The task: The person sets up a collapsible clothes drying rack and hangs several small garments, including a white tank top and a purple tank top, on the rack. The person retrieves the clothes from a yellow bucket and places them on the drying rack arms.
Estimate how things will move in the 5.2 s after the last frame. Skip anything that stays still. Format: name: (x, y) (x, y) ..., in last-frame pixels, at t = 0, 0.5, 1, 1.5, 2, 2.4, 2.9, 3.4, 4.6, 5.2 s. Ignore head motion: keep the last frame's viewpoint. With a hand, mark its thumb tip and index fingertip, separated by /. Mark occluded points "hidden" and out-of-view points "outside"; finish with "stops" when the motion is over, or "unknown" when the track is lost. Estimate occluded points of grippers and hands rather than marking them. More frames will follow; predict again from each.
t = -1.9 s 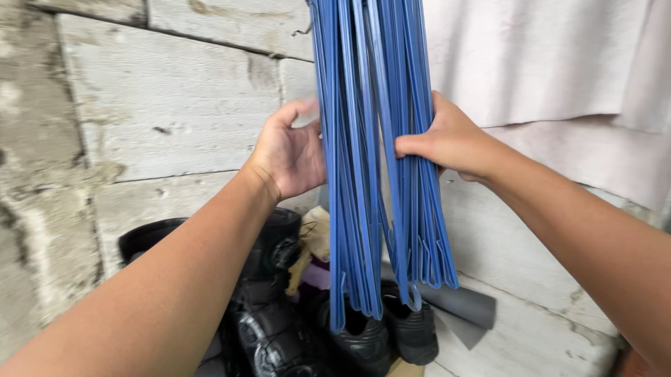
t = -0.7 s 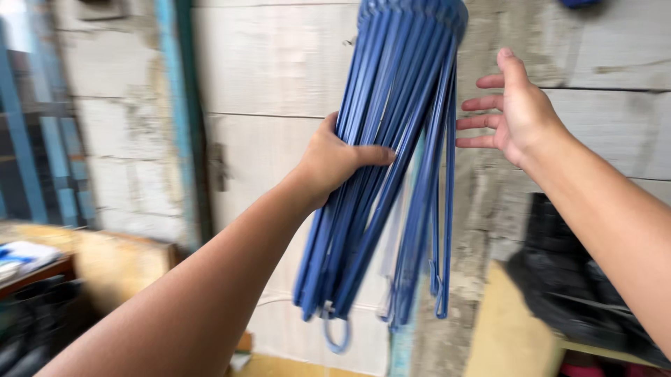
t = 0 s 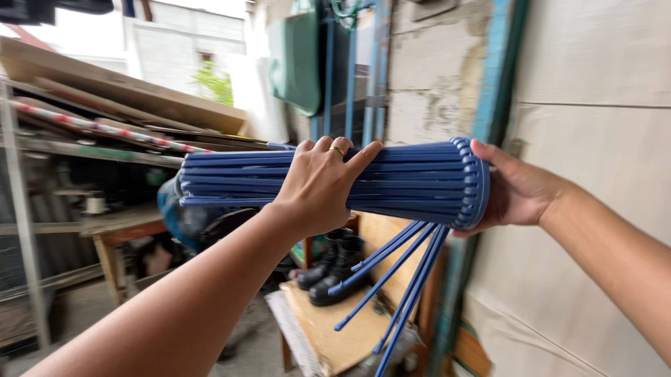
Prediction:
blue collapsible drying rack: (335, 183) (162, 165) (72, 164) outside outside outside outside outside outside outside
left hand: (341, 201)/(376, 140) (123, 170)/(111, 118) outside outside outside outside outside outside outside outside
right hand: (479, 136)/(437, 175) (254, 153)/(246, 172) (127, 174)/(98, 187) outside outside outside outside outside outside outside

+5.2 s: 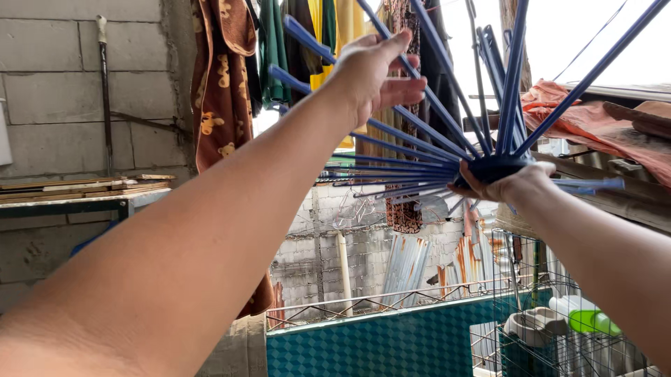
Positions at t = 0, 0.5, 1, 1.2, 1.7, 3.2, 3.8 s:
blue collapsible drying rack: (488, 152) (508, 191) (500, 196) (498, 211) (480, 221) (557, 223) (499, 222)
left hand: (406, 33)/(401, 45) (439, 150)/(445, 155) (469, 296)/(481, 263) (457, 324)/(474, 289) (478, 374)/(493, 326) outside outside
right hand: (546, 165)/(481, 175) (546, 193)/(540, 213) (575, 246)/(555, 232) (571, 234)/(554, 223) (492, 230)/(472, 221) (540, 192)/(533, 185) (468, 168)/(465, 143)

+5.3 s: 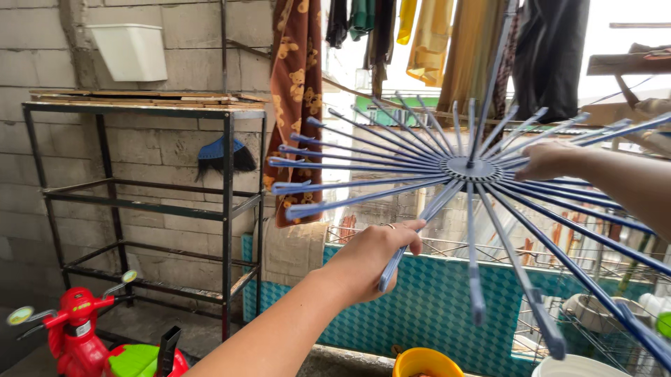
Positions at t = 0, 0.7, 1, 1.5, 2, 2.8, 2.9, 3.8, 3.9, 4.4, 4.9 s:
blue collapsible drying rack: (471, 168) (441, 145) (465, 138) (491, 168) (458, 190) (433, 202) (432, 201) (433, 215) (434, 216) (440, 215) (429, 210)
open white bucket with red label: (577, 368) (577, 368) (577, 368) (577, 368) (608, 357) outside outside outside outside outside outside
left hand: (380, 267)/(409, 252) (430, 277)/(444, 232) (477, 293)/(486, 223) (522, 301)/(518, 231) (481, 267)/(495, 229) (480, 267)/(484, 241) (478, 268)/(481, 243) (466, 272)/(482, 252) (465, 274)/(483, 252) (473, 275)/(488, 254) (467, 272)/(480, 250)
right hand: (511, 181)/(519, 157) (595, 246)/(596, 248) (669, 326)/(663, 318) outside outside outside outside outside outside outside outside

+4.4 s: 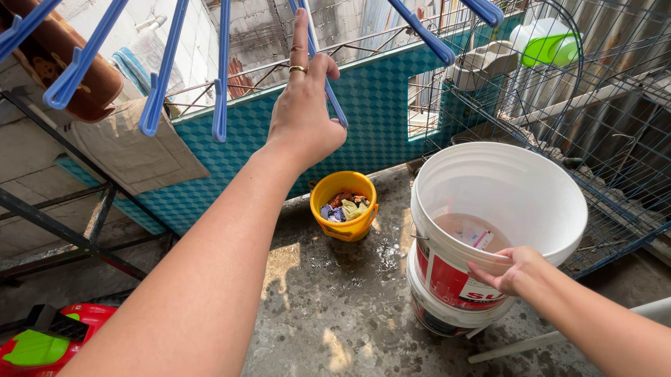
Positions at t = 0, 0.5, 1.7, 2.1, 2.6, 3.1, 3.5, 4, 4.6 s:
blue collapsible drying rack: (224, 42) (201, 40) outside hidden hidden hidden hidden hidden hidden
open white bucket with red label: (493, 225) (504, 250) outside outside outside outside outside outside outside
white lidded paint bucket: (451, 314) (451, 314) (451, 314) (451, 314) (451, 314) (489, 354) (469, 349) (457, 346) (451, 346)
left hand: (322, 122)/(329, 80) (312, 121)/(313, 80) (419, 64)/outside (553, 195)/(494, 135) (505, 353)/(480, 303) (476, 357)/(471, 325) (473, 346)/(480, 326) (464, 334)/(478, 321) (460, 347)/(485, 320)
right hand: (497, 258)/(487, 261) (495, 284)/(481, 284) outside outside outside outside outside outside (566, 300)/(579, 299)

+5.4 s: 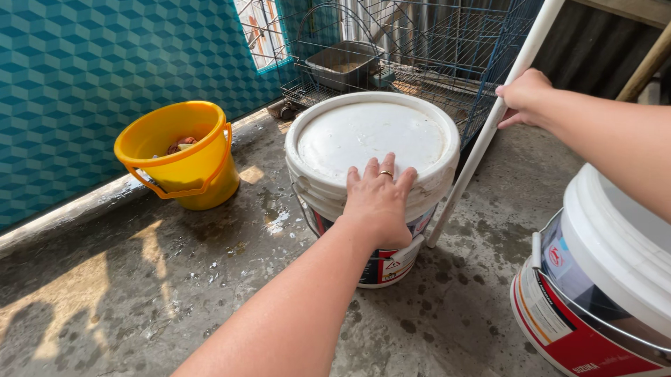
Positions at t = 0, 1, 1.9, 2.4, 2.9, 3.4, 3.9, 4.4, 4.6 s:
white lidded paint bucket: (372, 186) (380, 204) (461, 264) (454, 260) (454, 260) (454, 260) (454, 260) (463, 266) (467, 278)
yellow bucket of clothes: (180, 155) (180, 155) (180, 155) (180, 155) (189, 157) (181, 154) (214, 194) (240, 263) (253, 270)
long white pole: (493, 123) (532, 56) stops
left hand: (396, 231)/(411, 167) (423, 214)/(414, 175) (268, 211)/(254, 193) (214, 214)/(205, 194) (203, 189)/(192, 161) (207, 180)/(196, 167) (246, 219)/(243, 223) (279, 281)/(281, 271) (296, 317)/(296, 298)
right hand: (499, 89)/(505, 91) (466, 158)/(469, 169) (340, 196)/(360, 165) (337, 214)/(334, 173) (331, 221)/(333, 190) (326, 222)/(330, 206) (315, 217)/(316, 200) (354, 246)/(385, 210) (359, 252)/(380, 225)

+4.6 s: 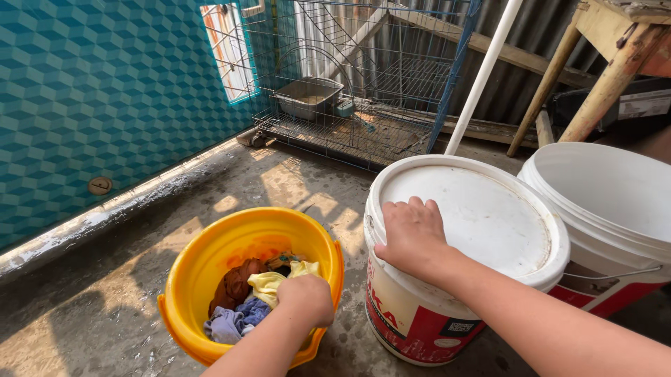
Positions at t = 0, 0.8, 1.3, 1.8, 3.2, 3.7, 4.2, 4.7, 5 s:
white lidded paint bucket: (461, 260) (485, 242) (499, 240) (504, 247) outside outside stops
yellow bucket of clothes: (254, 288) (270, 298) (323, 364) (336, 370) outside outside outside outside outside
left hand: (319, 317)/(314, 302) (295, 344)/(297, 346) outside outside outside unknown
right hand: (377, 250)/(391, 226) (400, 279)/(390, 227) (399, 287)/(387, 225) (407, 277)/(394, 217) outside outside outside outside outside

